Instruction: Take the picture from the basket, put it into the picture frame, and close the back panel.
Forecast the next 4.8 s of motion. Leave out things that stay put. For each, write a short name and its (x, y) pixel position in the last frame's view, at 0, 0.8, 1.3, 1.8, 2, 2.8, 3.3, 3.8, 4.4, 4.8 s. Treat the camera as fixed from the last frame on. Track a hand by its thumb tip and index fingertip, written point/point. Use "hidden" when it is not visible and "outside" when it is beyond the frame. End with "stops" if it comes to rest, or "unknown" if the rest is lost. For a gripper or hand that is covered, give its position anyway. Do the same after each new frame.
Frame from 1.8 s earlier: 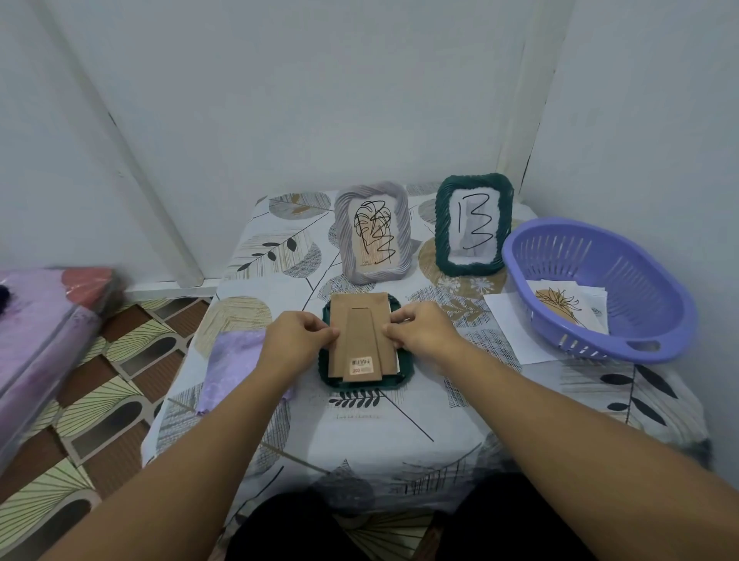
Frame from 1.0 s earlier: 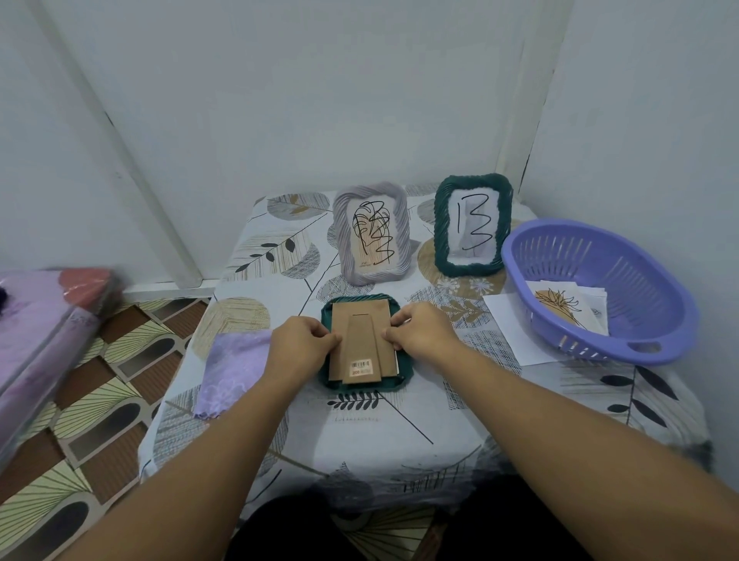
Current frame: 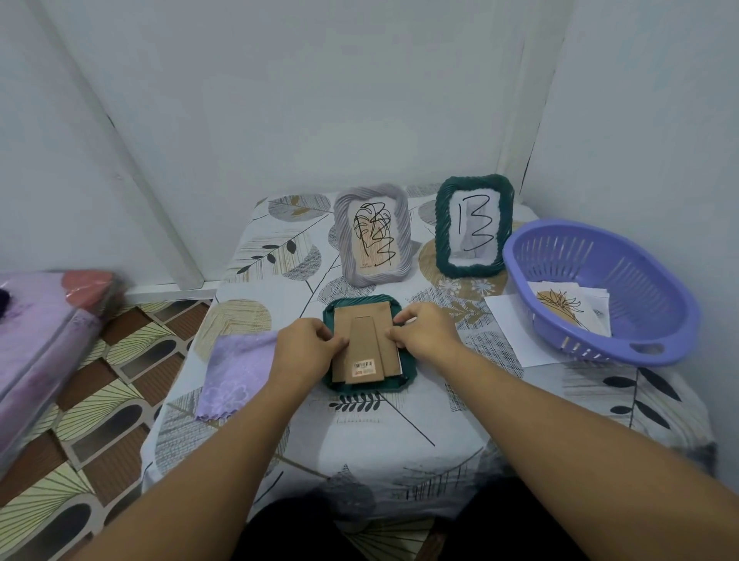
left hand: (344, 335)/(332, 343) (353, 338)/(336, 337) (364, 350)/(336, 339) (365, 351)/(337, 340) (361, 345)/(337, 337) (358, 342)/(329, 313) (358, 343)/(334, 315) (363, 342)/(330, 308) (357, 347)/(334, 314) (360, 345)/(340, 313)
right hand: (387, 331)/(394, 324) (385, 335)/(395, 326) (386, 333)/(389, 324) (385, 333)/(392, 323) (386, 333)/(392, 322) (385, 335)/(395, 308) stops

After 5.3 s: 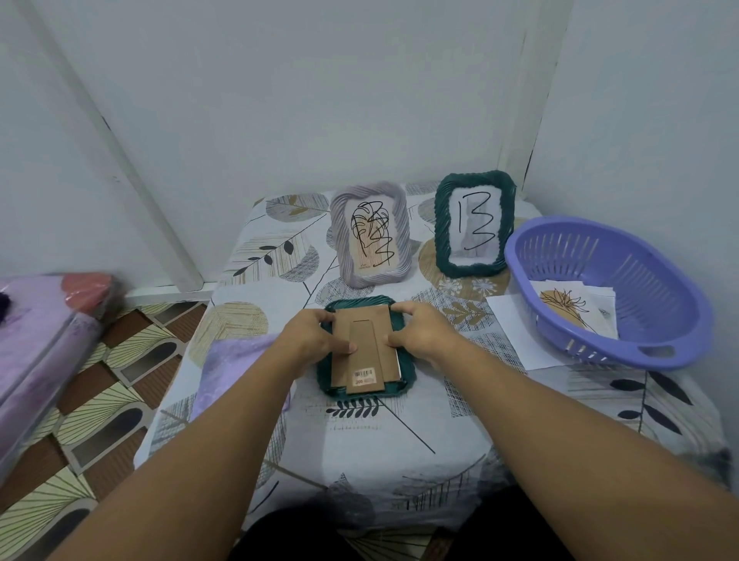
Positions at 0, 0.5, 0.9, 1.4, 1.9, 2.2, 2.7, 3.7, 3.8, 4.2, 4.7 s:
left hand: (358, 345)/(336, 315) (358, 345)/(336, 313) (358, 345)/(336, 313) (358, 345)/(335, 314) (337, 360)/(336, 353) (338, 388)/(340, 382) (337, 386)/(336, 387) (336, 352)/(343, 351) (357, 350)/(359, 346) (368, 368)/(368, 358) (367, 367)/(366, 358)
right hand: (387, 342)/(390, 307) (385, 336)/(382, 301) (382, 334)/(382, 308) (383, 333)/(389, 300) (369, 359)/(368, 336) (364, 372)/(367, 348) (364, 374)/(368, 350) (364, 376)/(367, 354) (368, 369)/(367, 354) (390, 362)/(388, 360) (392, 390)/(400, 377)

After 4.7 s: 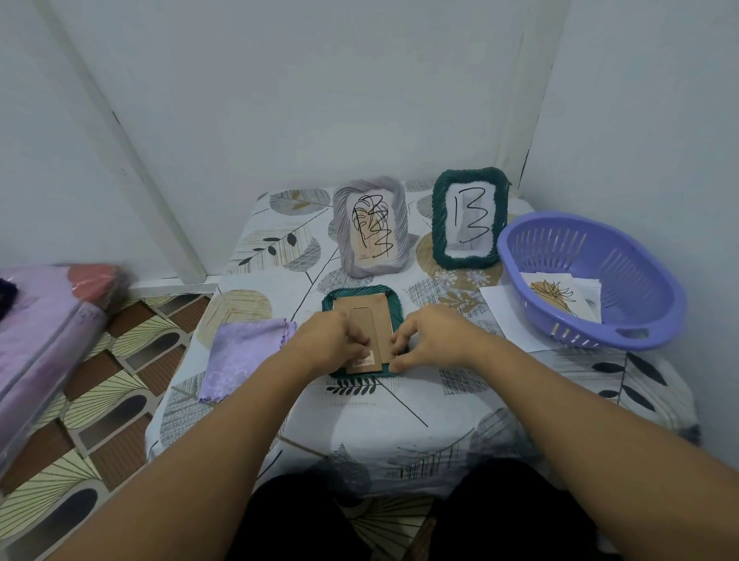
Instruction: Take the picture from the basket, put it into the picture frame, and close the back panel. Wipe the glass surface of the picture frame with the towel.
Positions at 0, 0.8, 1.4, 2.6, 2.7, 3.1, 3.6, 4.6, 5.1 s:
green picture frame: (363, 331) (363, 331) (363, 331) (370, 308) (370, 303) (371, 303) (372, 323) (368, 349) (368, 349)
brown cardboard back panel: (363, 332) (363, 333) (362, 333) (372, 309) (375, 315) hidden hidden hidden hidden
left hand: (366, 349)/(365, 341) (365, 349)/(365, 342) (364, 346)/(365, 336) (355, 297)/(352, 284) (367, 300)/(364, 280) (386, 320)/(387, 302) (328, 321)/(329, 322) (236, 329)/(208, 325) (240, 348)/(225, 349)
right hand: (389, 370)/(397, 358) (394, 361)/(400, 360) (388, 356)/(398, 358) (376, 267)/(370, 287) (377, 252)/(370, 277) (397, 283)/(385, 283) (410, 308)/(396, 304) (368, 317)/(370, 310) (311, 326)/(317, 320)

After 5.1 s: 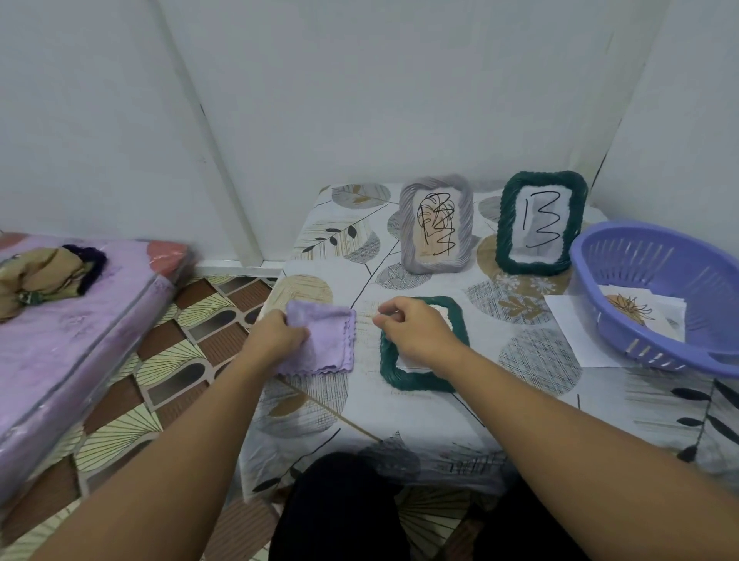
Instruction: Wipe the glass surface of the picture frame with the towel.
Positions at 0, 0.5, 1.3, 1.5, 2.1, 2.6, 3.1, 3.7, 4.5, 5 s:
green picture frame: (424, 344) (424, 344) (424, 344) (424, 344) (427, 335) (430, 323) stops
light purple towel: (315, 339) (342, 306) (461, 305) (467, 317) (487, 292) (483, 274) (452, 279) (438, 291) (438, 295) (434, 303)
left hand: (305, 329)/(290, 328) (334, 301)/(330, 295) (392, 317)/(371, 322) (394, 320)/(383, 327) (401, 314)/(406, 315) (402, 304)/(402, 300) (406, 307)/(409, 298) stops
right hand: (375, 315)/(379, 310) (359, 288)/(358, 311) (458, 297)/(463, 294) (449, 302)/(464, 313) (473, 285)/(478, 287) (460, 263)/(467, 254) (433, 287)/(430, 275) (431, 306)/(418, 287) (420, 307)/(416, 285) (417, 320)/(410, 295)

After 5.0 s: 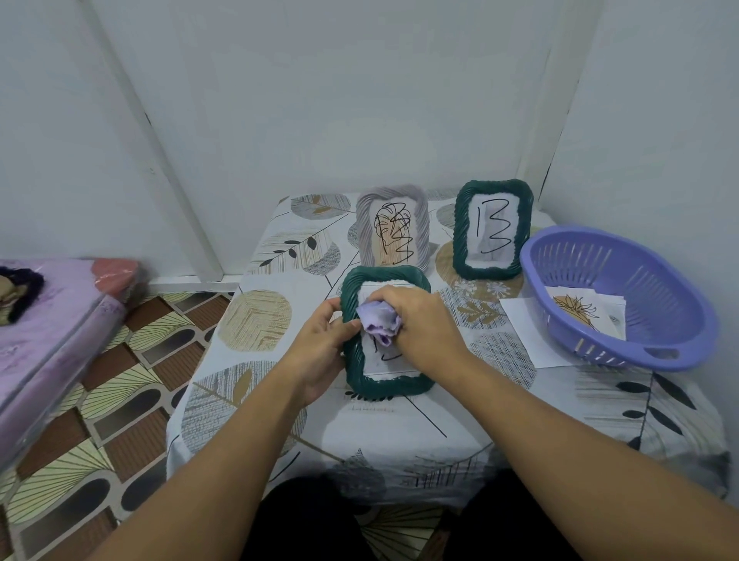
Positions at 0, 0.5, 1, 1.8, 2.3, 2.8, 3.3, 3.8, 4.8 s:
light purple towel: (379, 320) (378, 335) (370, 327) (370, 319) (374, 339) (375, 359) (372, 339) (370, 328) (377, 345)
right hand: (376, 332)/(367, 308) (373, 346)/(368, 323) (373, 337)/(363, 315) (376, 325)/(365, 308) (373, 346)/(367, 325) (380, 363)/(365, 347) (375, 343)/(363, 325) (371, 334)/(362, 310) (372, 360)/(371, 342)

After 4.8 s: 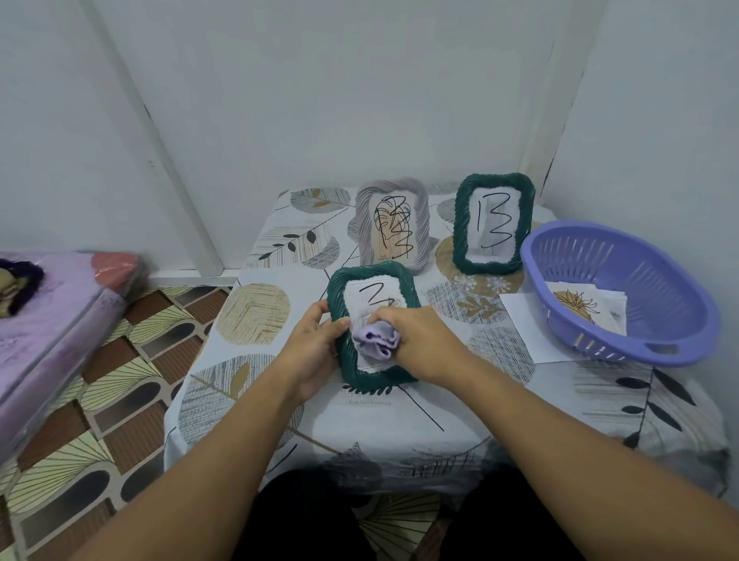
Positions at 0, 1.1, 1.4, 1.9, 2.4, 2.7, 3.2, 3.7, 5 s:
light purple towel: (375, 339) (372, 338) (374, 346) (393, 296) (397, 297) (375, 301) (363, 316) (365, 310) (381, 292)
right hand: (370, 354)/(370, 336) (374, 345)/(364, 328) (382, 345)/(366, 333) (378, 308)/(375, 296) (397, 302)/(392, 289) (393, 304)/(376, 287) (370, 319)/(362, 299) (375, 310)/(365, 295) (401, 293)/(387, 282)

